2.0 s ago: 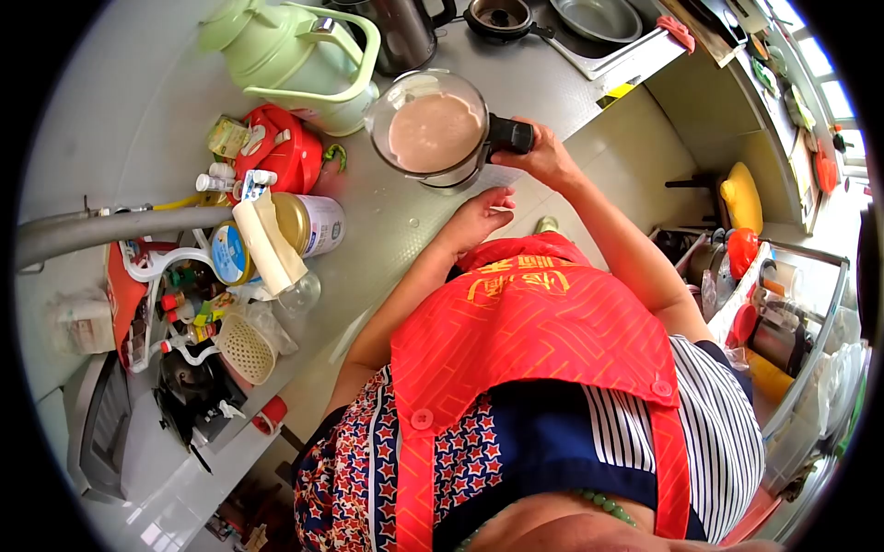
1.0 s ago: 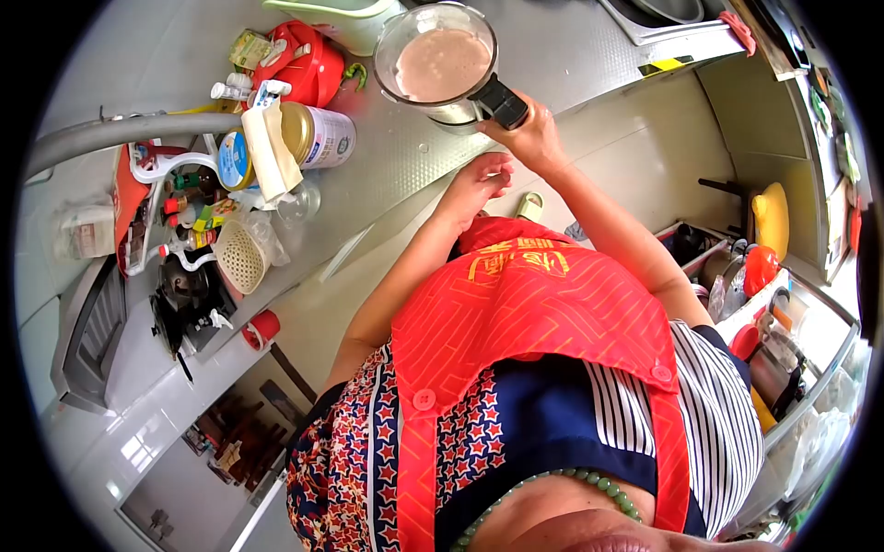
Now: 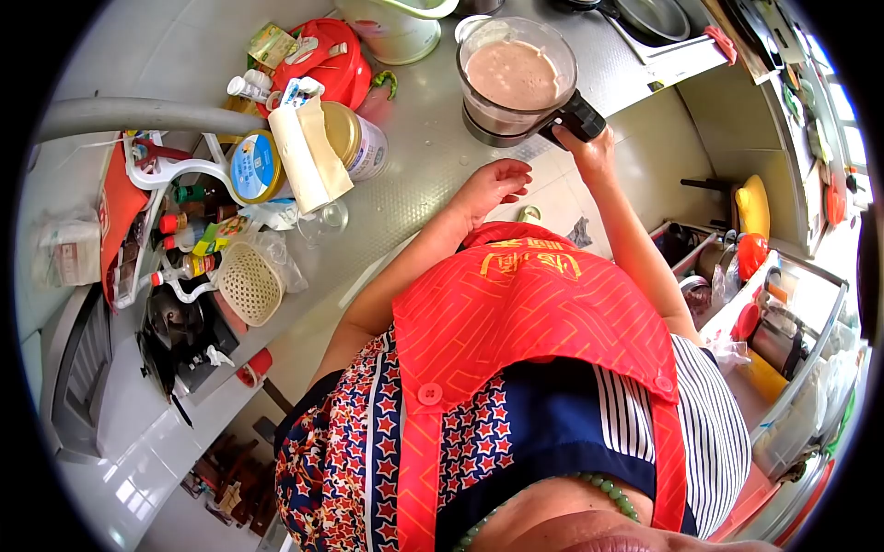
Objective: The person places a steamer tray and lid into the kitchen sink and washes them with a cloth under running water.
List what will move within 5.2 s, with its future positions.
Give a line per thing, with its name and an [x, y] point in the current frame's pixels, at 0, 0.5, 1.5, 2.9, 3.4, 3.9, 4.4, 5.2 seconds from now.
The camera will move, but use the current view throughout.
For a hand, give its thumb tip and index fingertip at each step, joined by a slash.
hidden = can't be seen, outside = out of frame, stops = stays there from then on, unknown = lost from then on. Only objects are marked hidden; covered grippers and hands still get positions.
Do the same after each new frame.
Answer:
glass blender jug with black handle: [515, 83] [514, 81] [513, 80] [491, 67] [465, 80] [468, 79] [478, 81] [498, 64]
left hand: [523, 179]/[530, 172] [523, 177]/[528, 169] [535, 175]/[541, 163] [491, 158]/[496, 135] [489, 156]/[499, 155] [502, 143]/[511, 141] [529, 135]/[538, 126] [529, 128]/[540, 123]
right hand: [557, 129]/[563, 114] [559, 130]/[561, 114] [565, 132]/[576, 124] [545, 101]/[552, 87] [490, 153]/[504, 132] [486, 150]/[501, 140] [513, 147]/[524, 132] [524, 129]/[531, 110]

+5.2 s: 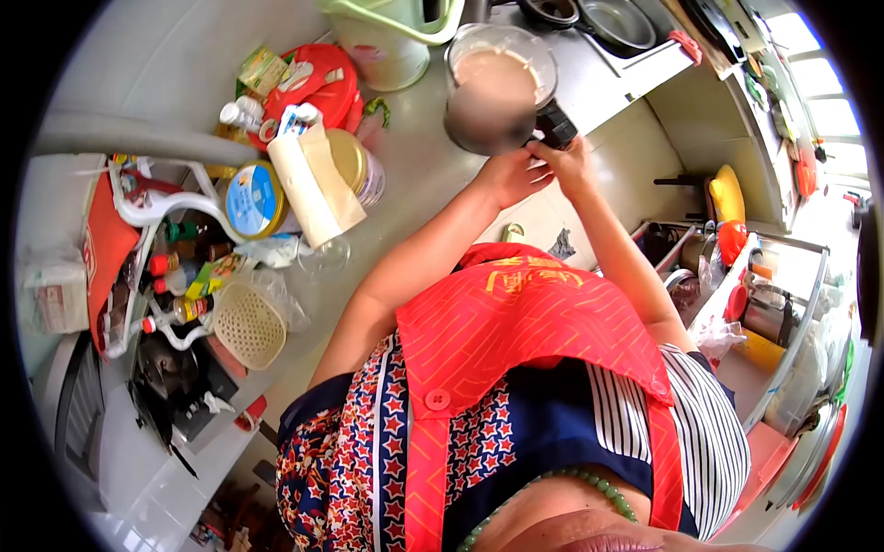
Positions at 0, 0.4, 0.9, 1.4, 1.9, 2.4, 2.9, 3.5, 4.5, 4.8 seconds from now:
left hand: [531, 148]/[541, 143] [520, 188]/[526, 181] [527, 207]/[536, 201] [571, 231]/[578, 225] [617, 262]/[622, 258] [624, 249]/[628, 246] [654, 220]/[656, 217] [721, 158]/[720, 158] [773, 149]/[772, 152] [781, 150]/[780, 153]
right hand: [530, 150]/[534, 132] [527, 185]/[531, 176] [536, 207]/[534, 201] [578, 231]/[575, 223] [624, 263]/[622, 255] [634, 253]/[631, 245] [660, 226]/[656, 216] [725, 165]/[722, 159] [772, 155]/[770, 153] [781, 154]/[780, 153]

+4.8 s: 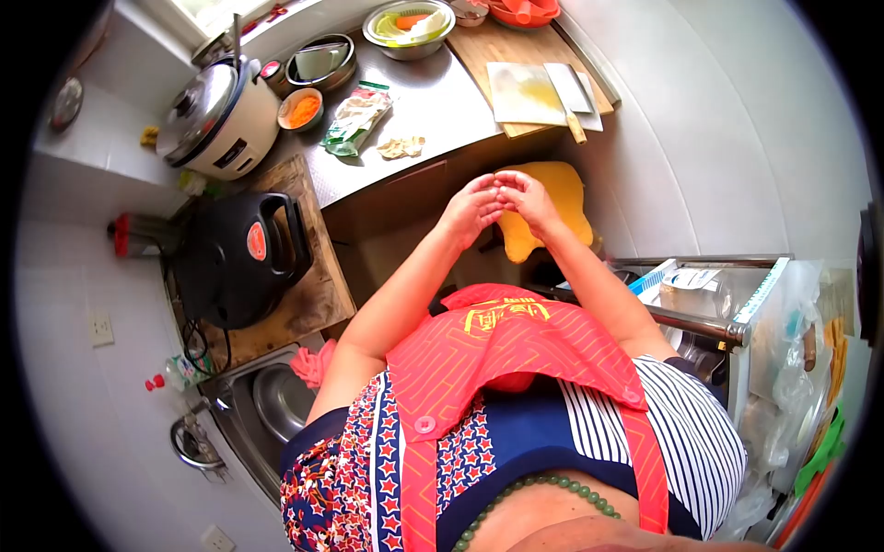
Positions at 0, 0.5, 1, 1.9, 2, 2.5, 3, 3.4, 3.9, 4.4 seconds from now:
white stained cutting board: [539, 94] [539, 94] [544, 90] [423, 173] [416, 185] [417, 315] [415, 402] [406, 466] [412, 505] [399, 497]
cleaver with wooden handle: [568, 92] [568, 92] [574, 91] [516, 106] [499, 108] [456, 186] [436, 282] [397, 398] [366, 478] [369, 486]
left hand: [493, 191]/[497, 177] [500, 120]/[488, 115] [512, 111]/[507, 109] [396, 237]/[391, 225] [390, 250]/[385, 237] [410, 379]/[401, 366] [420, 453]/[410, 442] [424, 495]/[416, 488] [446, 517]/[438, 514] [435, 513]/[431, 512]
right hand: [502, 187]/[497, 176] [573, 128]/[584, 123] [582, 131]/[587, 123] [528, 164]/[528, 154] [512, 170]/[513, 160] [474, 243]/[477, 228] [456, 332]/[460, 315] [429, 417]/[428, 406] [405, 478]/[399, 470] [418, 481]/[408, 474]

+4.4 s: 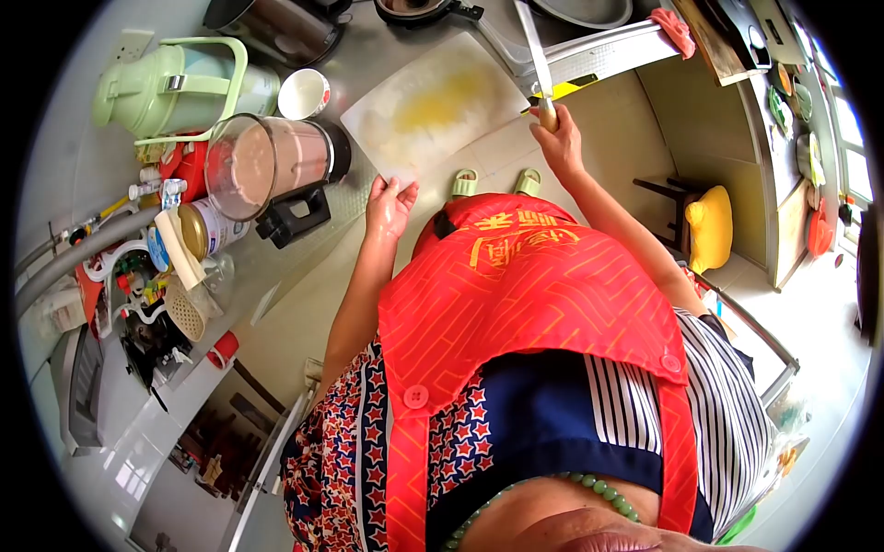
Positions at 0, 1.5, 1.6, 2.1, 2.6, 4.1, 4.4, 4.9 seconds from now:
cleaver with wooden handle: [535, 50] [475, 72] stops
stainless steel basin: [583, 10] [583, 10] [583, 10] [583, 10] [583, 10] outside outside outside
round black and steel blender lid: [413, 8] [413, 8] [413, 8] [413, 8] [416, 4] [392, 22] stops
left hand: [395, 179]/[395, 172] [420, 174]/[407, 148] [421, 175]/[409, 149] [443, 108]/[428, 84] [411, 48]/[407, 50] [564, 48]/[559, 49] [568, 44]/[567, 45] [562, 30]/[559, 26]
right hand: [535, 125]/[541, 111] [509, 136]/[511, 110] [515, 134]/[518, 108] [530, 68]/[528, 56] [484, 36]/[482, 31] [592, 31]/[592, 39] [602, 24]/[610, 28] [649, 41]/[655, 40]

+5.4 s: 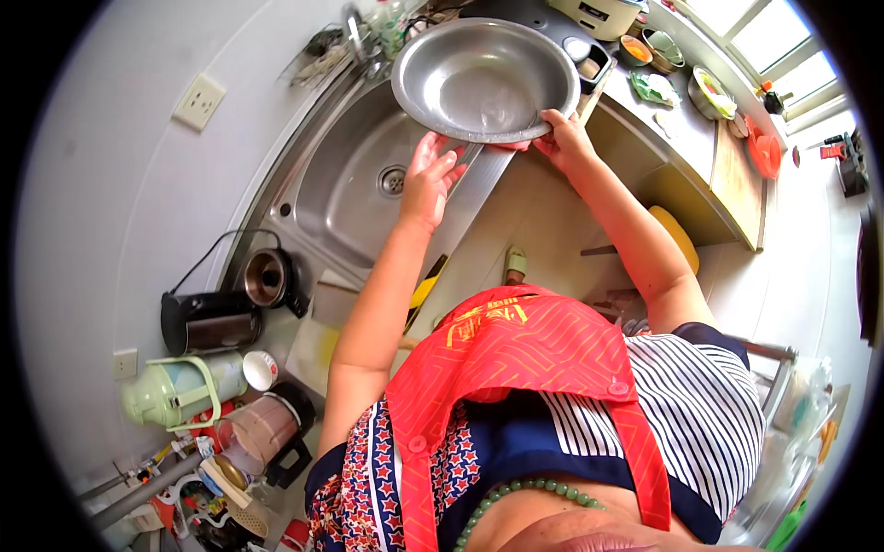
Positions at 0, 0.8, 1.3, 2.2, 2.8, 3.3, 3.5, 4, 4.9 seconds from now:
stainless steel basin: [485, 80] [525, 19] outside outside outside outside hidden hidden hidden
red plastic bag: hidden hidden [680, 288] [674, 283] [666, 326] [648, 351] stops
left hand: [451, 155]/[439, 131] [539, 37]/[512, 27] [577, 186]/[566, 176] [612, 301]/[609, 296] [638, 328]/[648, 310] [620, 284]/[621, 274] [625, 275]/[625, 264] [633, 273]/[634, 269] [628, 286]/[627, 281]
right hand: [542, 113]/[546, 104] [583, 22]/[578, 26] [589, 182]/[583, 180] [663, 295]/[659, 306] [635, 349]/[636, 348] [640, 355]/[638, 349] [634, 364]/[632, 358] [598, 385]/[594, 383] [614, 326]/[620, 332]

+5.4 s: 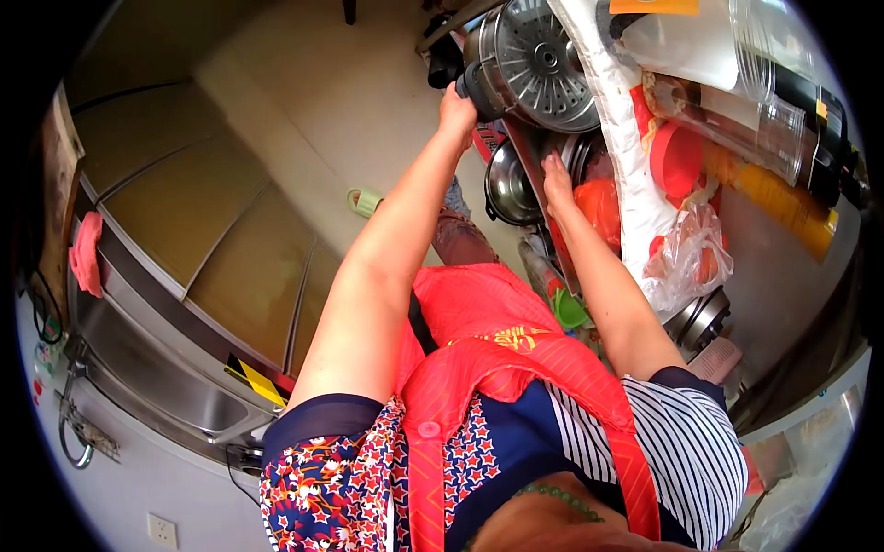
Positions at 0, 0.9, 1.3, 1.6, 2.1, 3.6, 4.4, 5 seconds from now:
steel steamer pot with glass lid: [543, 63] [531, 74] [498, 108] [464, 156] [394, 252] [136, 475] [141, 386] [141, 363]
left hand: [475, 88]/[474, 82] [466, 104]/[466, 102] [422, 159]/[417, 155] [397, 225]/[386, 213] [360, 327]/[345, 315] [221, 471]/[214, 463] [205, 393]/[199, 384] [202, 374]/[200, 367]
right hand: [550, 156]/[552, 151] [564, 155]/[549, 150] [560, 139]/[539, 130] [575, 130]/[538, 121] [524, 107]/[476, 112] [79, 359]/[91, 361] [101, 288]/[108, 288] [104, 275]/[111, 265]

